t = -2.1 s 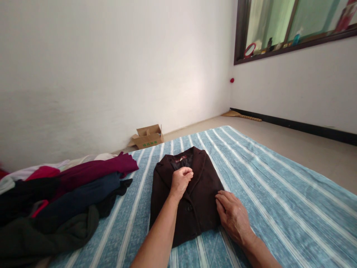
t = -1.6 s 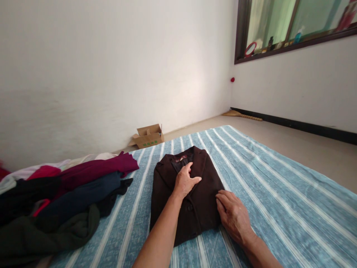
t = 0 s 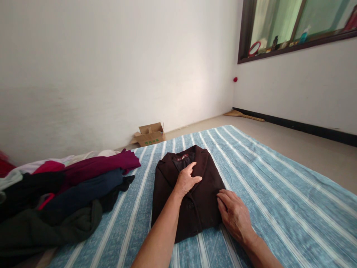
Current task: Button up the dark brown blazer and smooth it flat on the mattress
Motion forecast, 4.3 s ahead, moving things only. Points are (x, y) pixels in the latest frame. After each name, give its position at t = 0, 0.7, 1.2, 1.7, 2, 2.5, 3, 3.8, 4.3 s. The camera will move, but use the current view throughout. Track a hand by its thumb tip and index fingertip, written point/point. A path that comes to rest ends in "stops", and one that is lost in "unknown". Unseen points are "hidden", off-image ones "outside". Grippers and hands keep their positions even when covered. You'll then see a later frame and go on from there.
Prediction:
left hand: (201, 178)/(196, 162) (201, 179)/(197, 162) (202, 180)/(196, 162) (201, 180)/(195, 161) (211, 185)/(205, 170) (216, 190)/(205, 174) stops

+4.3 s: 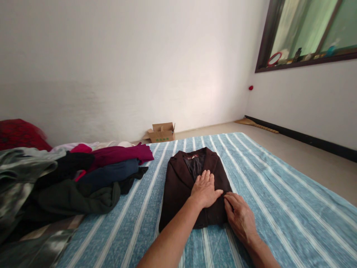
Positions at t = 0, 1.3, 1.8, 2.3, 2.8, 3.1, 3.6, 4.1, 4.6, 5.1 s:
left hand: (223, 189)/(213, 174) (223, 190)/(213, 175) (223, 190)/(214, 175) (225, 196)/(215, 181) (225, 201)/(215, 184) (223, 210)/(209, 189) unknown

